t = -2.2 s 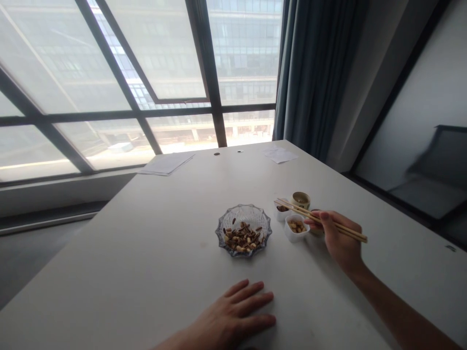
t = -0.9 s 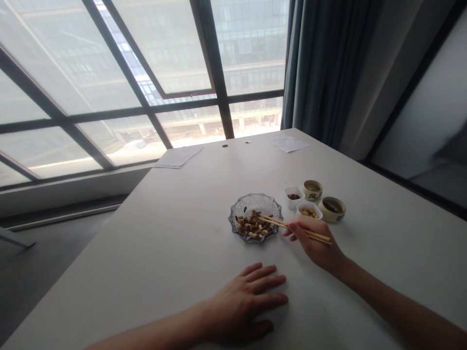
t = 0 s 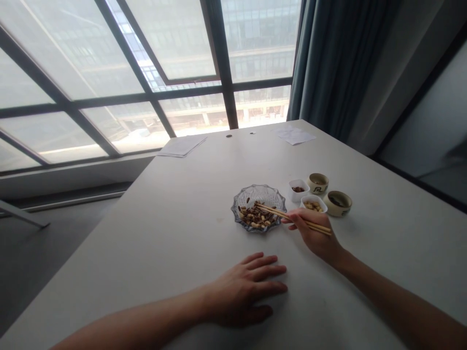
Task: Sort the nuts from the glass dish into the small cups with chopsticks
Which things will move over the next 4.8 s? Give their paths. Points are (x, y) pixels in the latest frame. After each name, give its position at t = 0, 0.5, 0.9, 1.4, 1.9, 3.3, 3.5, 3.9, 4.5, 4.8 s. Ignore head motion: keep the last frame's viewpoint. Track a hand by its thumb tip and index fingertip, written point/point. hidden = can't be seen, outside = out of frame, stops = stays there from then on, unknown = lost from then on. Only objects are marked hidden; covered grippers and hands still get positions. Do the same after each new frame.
pair of wooden chopsticks: (293, 218) (336, 207) (345, 205) (323, 216) (315, 217) (344, 203) (342, 201) (317, 215) (303, 220) (308, 220)
small brown nut: (256, 204) (283, 183) (294, 182) hidden hidden hidden hidden hidden hidden hidden
right hand: (290, 215)/(283, 220) (332, 196)/(322, 199) (339, 192)/(329, 196) (318, 205)/(309, 212) (310, 209)/(303, 218) (340, 191)/(330, 197) (338, 191)/(328, 195) (311, 206)/(305, 215) (296, 212)/(292, 225) (304, 210)/(297, 221)

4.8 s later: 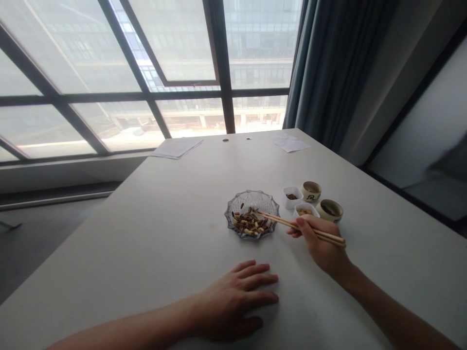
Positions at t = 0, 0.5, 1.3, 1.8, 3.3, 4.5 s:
pair of wooden chopsticks: (301, 227) (337, 210) (298, 232) (294, 233) (328, 218) (293, 230)
right hand: (298, 218)/(291, 228) (332, 198)/(324, 203) (293, 227)/(288, 235) (290, 228)/(282, 234) (322, 210)/(312, 211) (289, 225)/(282, 232)

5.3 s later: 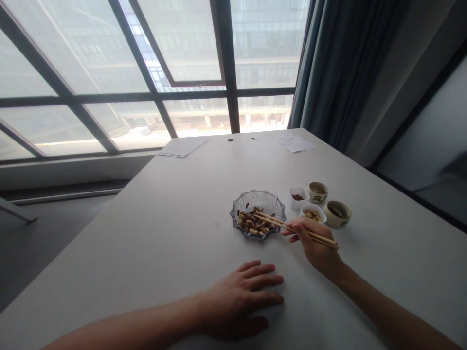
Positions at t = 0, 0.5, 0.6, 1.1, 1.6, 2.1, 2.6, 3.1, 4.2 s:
pair of wooden chopsticks: (296, 229) (304, 227) (301, 228) (301, 228) (316, 222) (347, 211) (303, 229) (297, 228) (352, 211)
right hand: (292, 224)/(285, 229) (300, 219)/(294, 226) (298, 220)/(292, 228) (300, 219)/(292, 227) (314, 211)/(307, 217) (349, 199)/(336, 205) (302, 222)/(293, 228) (297, 219)/(286, 226) (356, 198)/(338, 204)

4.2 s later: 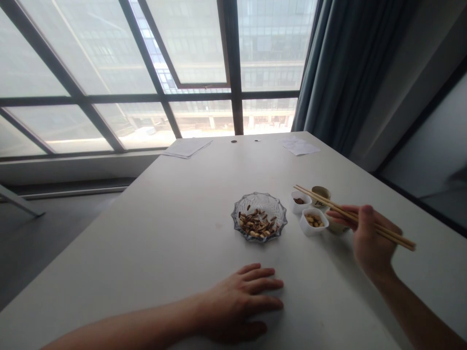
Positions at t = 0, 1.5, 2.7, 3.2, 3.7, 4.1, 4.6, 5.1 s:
pair of wooden chopsticks: (355, 217) (305, 227) (308, 227) (341, 218) (349, 218) (305, 228) (306, 225) (357, 214)
small brown nut: hidden hidden hidden hidden hidden hidden (265, 213) (300, 187)
right hand: (360, 204)/(341, 209) (303, 215)/(295, 223) (303, 216)/(297, 223) (336, 205)/(326, 210) (346, 207)/(333, 209) (300, 221)/(294, 229) (304, 214)/(296, 221) (356, 200)/(341, 205)

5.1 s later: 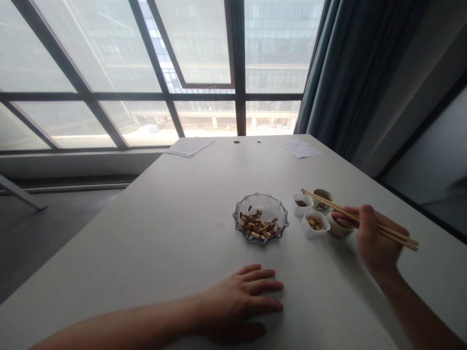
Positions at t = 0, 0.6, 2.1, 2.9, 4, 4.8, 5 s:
pair of wooden chopsticks: (360, 218) (319, 227) (363, 217) (296, 228) (328, 217) (336, 223) (317, 231)
right hand: (359, 203)/(344, 208) (317, 218)/(307, 220) (361, 202)/(348, 209) (293, 224)/(285, 227) (327, 207)/(318, 211) (336, 211)/(322, 215) (315, 220)/(304, 227)

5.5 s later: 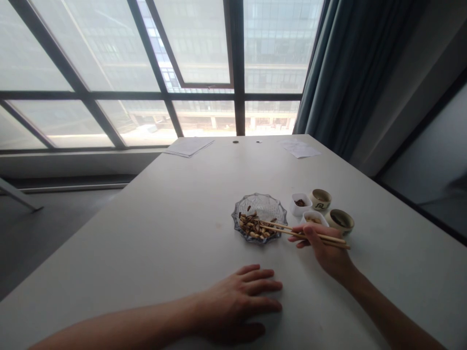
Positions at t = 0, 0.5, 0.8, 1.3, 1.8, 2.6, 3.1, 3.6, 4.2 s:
pair of wooden chopsticks: (304, 233) (307, 234) (308, 233) (354, 217) (317, 231) (309, 233) (356, 216) (326, 226) (298, 232)
small brown nut: hidden hidden hidden hidden hidden (260, 217) (299, 192) hidden hidden
right hand: (302, 225)/(293, 231) (302, 222)/(296, 231) (304, 223)/(297, 230) (352, 205)/(339, 210) (317, 221)/(306, 226) (310, 221)/(300, 230) (359, 201)/(342, 209) (329, 214)/(315, 219) (298, 225)/(289, 231)

